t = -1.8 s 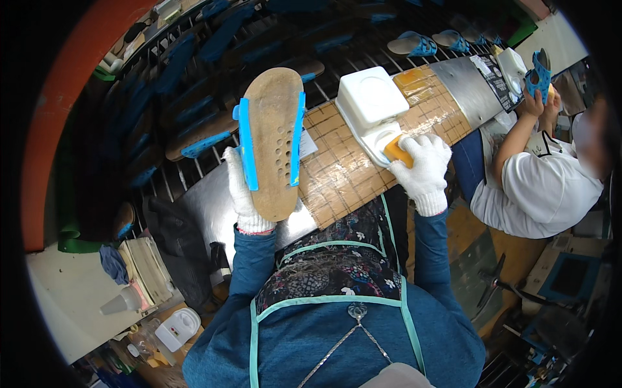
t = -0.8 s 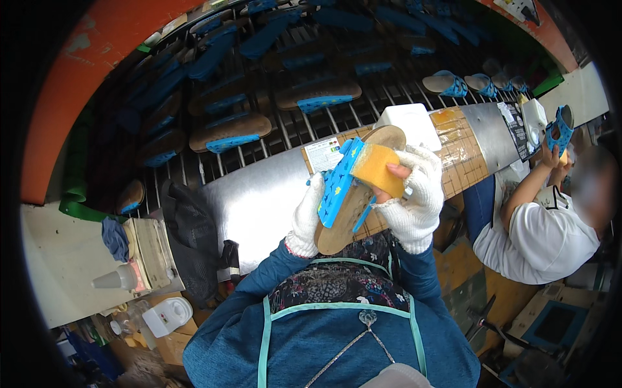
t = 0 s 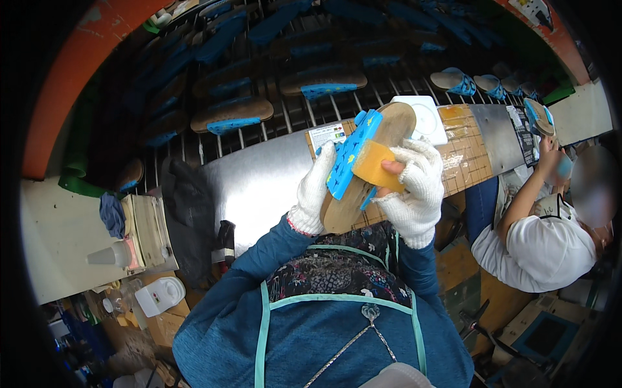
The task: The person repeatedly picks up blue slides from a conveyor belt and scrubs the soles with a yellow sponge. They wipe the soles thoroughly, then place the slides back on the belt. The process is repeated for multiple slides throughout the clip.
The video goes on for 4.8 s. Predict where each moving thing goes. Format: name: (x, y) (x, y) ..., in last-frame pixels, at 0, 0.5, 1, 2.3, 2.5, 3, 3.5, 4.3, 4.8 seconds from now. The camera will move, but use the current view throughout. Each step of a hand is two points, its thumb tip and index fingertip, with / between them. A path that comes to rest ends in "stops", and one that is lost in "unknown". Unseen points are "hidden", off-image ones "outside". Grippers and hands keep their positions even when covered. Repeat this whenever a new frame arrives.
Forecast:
blue-strapped slide with brown sole: (367, 167) (376, 145) (378, 136) (309, 104) (307, 106) (300, 104) (316, 108) (333, 114) (314, 153)
yellow sponge: (379, 165) (373, 181) (390, 177) (359, 173) (367, 168) (351, 184) (366, 186) (442, 192) (433, 188)
left hand: (322, 144)/(358, 146) (330, 121)/(372, 128) (328, 114)/(369, 116) (257, 128)/(289, 103) (255, 122)/(289, 99) (252, 119)/(285, 96) (268, 109)/(309, 90) (269, 144)/(287, 103) (286, 115)/(325, 111)
right hand: (380, 190)/(384, 165) (374, 205)/(377, 181) (388, 201)/(398, 177) (350, 186)/(371, 168) (356, 179)/(377, 162) (342, 204)/(357, 175) (361, 205)/(369, 184) (433, 201)/(446, 186) (426, 199)/(437, 181)

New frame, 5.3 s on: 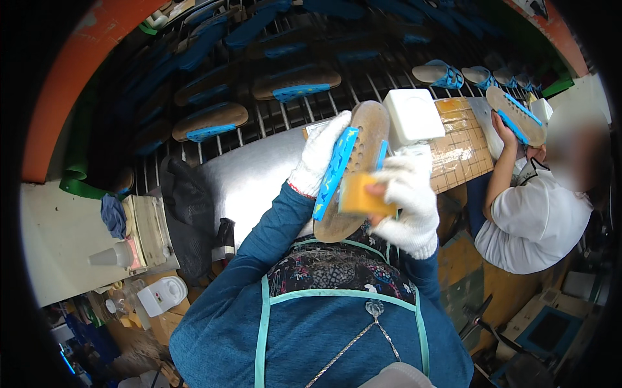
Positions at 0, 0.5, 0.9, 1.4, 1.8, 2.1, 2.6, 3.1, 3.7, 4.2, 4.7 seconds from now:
blue-strapped slide with brown sole: (352, 171) (358, 181) (359, 176) (365, 158) (368, 143) (367, 136) (351, 125) (304, 111) (303, 127) (303, 123) (292, 104)
yellow sponge: (367, 194) (382, 159) (381, 164) (373, 179) (365, 189) (358, 199) (376, 173) (344, 195) (371, 173) (364, 169) (344, 188)
left hand: (342, 115)/(355, 118) (354, 128)/(366, 126) (357, 121)/(370, 123) (362, 102)/(374, 108) (361, 88)/(374, 93) (363, 82)/(373, 89) (316, 75)/(335, 79) (245, 87)/(272, 78) (239, 96)/(284, 75) (246, 86)/(289, 69) (225, 81)/(250, 65)
right hand: (373, 217)/(371, 191) (383, 182)/(387, 155) (382, 188)/(385, 159) (375, 203)/(377, 175) (370, 212)/(369, 188) (364, 222)/(360, 198) (377, 192)/(383, 167) (344, 215)/(350, 187) (361, 186)/(381, 165) (358, 189)/(374, 165) (341, 212)/(349, 187)

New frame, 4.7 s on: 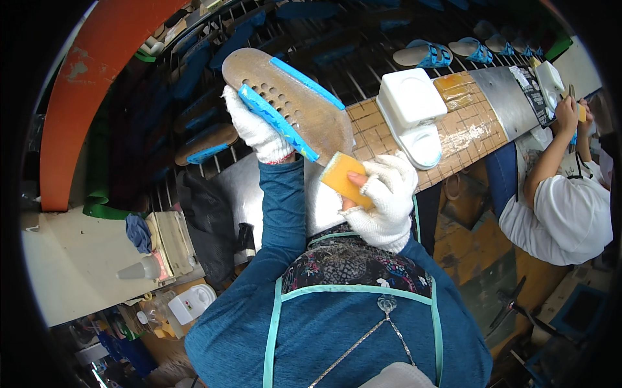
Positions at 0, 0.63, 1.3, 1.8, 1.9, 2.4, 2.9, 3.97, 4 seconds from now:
blue-strapped slide with brown sole: (289, 106) (306, 109) (355, 151) (309, 107) (297, 93) (343, 73) (331, 89) stops
yellow sponge: (348, 179) (355, 179) (377, 96) (364, 190) (378, 191) (399, 180) (400, 181) stops
left hand: (220, 96)/(241, 76) (253, 87)/(276, 75) (325, 106)/(345, 105) (258, 79)/(281, 74) (245, 77)/(267, 69) (339, 79)/(340, 80) (300, 109)/(295, 114) (328, 119)/(295, 101) (327, 118)/(294, 100)
right hand: (350, 205)/(351, 178) (357, 200)/(356, 174) (370, 121)/(379, 91) (368, 208)/(366, 186) (383, 204)/(381, 179) (412, 184)/(400, 165) (414, 185)/(401, 167) (418, 186)/(407, 165) (418, 184)/(407, 165)

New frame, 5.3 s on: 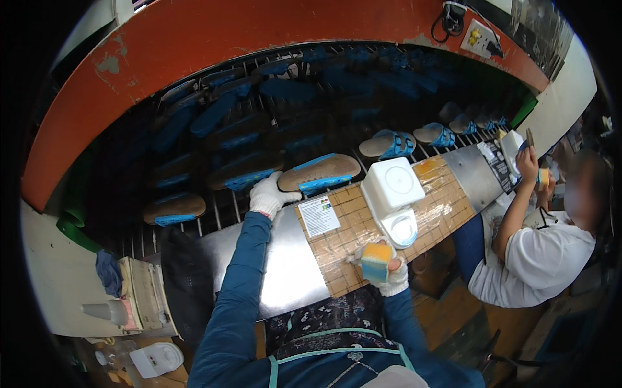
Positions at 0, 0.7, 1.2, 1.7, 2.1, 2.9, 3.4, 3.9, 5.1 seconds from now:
yellow sponge: (376, 262) (374, 258) (362, 246) (354, 242) (362, 242) (363, 250) (361, 250) (408, 268) (434, 224)
left hand: (298, 198)/(282, 175) (295, 193)/(277, 170) (282, 198)/(272, 184) (289, 239)/(305, 239) (258, 218)/(280, 216) (246, 217)/(271, 218) (258, 221)/(280, 220) (293, 250)/(304, 245) (323, 308)/(317, 306)
right hand: (389, 264)/(374, 246) (386, 261)/(375, 236) (389, 253)/(366, 224) (379, 254)/(361, 222) (386, 252)/(365, 220) (382, 251)/(362, 231) (379, 253)/(360, 230) (410, 277)/(421, 256) (363, 320)/(366, 315)

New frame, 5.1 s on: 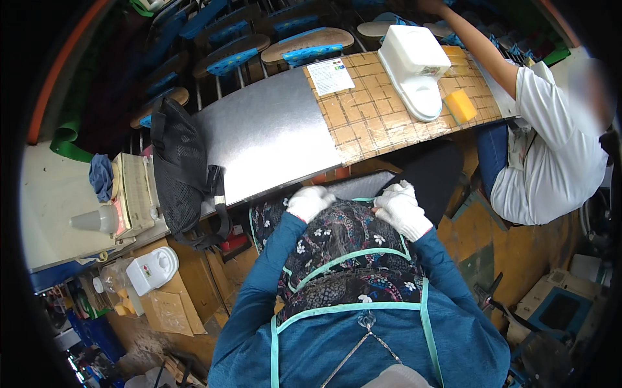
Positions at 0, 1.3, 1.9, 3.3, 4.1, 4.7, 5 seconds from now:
left hand: (332, 197)/(326, 197) (306, 122)/(293, 122) (302, 171)/(289, 162) (332, 149)/(327, 149) (255, 183)/(245, 179) (203, 155)/(159, 152) (215, 144)/(170, 139)
right hand: (374, 213)/(378, 208) (344, 141)/(348, 129) (336, 177)/(337, 163) (395, 168)/(400, 167) (418, 150)/(423, 147) (417, 162)/(425, 160) (416, 162)/(423, 159)

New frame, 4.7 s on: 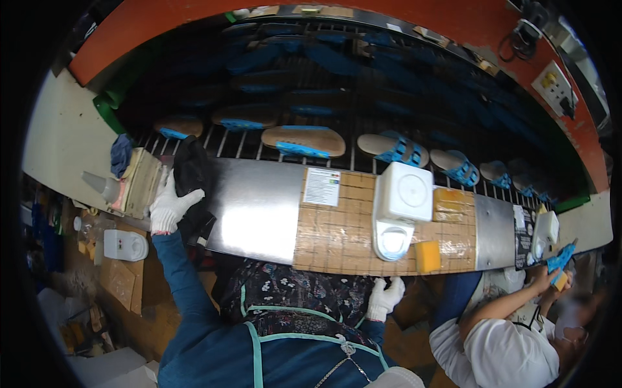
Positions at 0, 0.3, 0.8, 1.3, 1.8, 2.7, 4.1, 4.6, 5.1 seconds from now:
yellow sponge: (428, 256) (428, 256) (428, 256) (428, 256) (428, 256) (403, 257) (321, 191) (321, 200) (306, 218)
blue-strapped slide with brown sole: (393, 148) (393, 148) (393, 148) (393, 148) (396, 149) (310, 200) (307, 209) (318, 201) (322, 163)
left hand: (201, 194)/(172, 167) (214, 192)/(184, 163) (280, 195)/(271, 156) (289, 220)/(292, 192) (389, 153)/(375, 140) (317, 235)/(317, 205) (269, 193)/(302, 195) (280, 181)/(311, 185) (282, 147)/(319, 153)
right hand: (379, 279)/(388, 280) (379, 278)/(386, 278) (399, 291)/(401, 292) (392, 288)/(400, 288) (416, 278)/(437, 272) (392, 269)/(412, 252) (321, 221)/(329, 185) (326, 227)/(325, 191) (313, 242)/(312, 211)

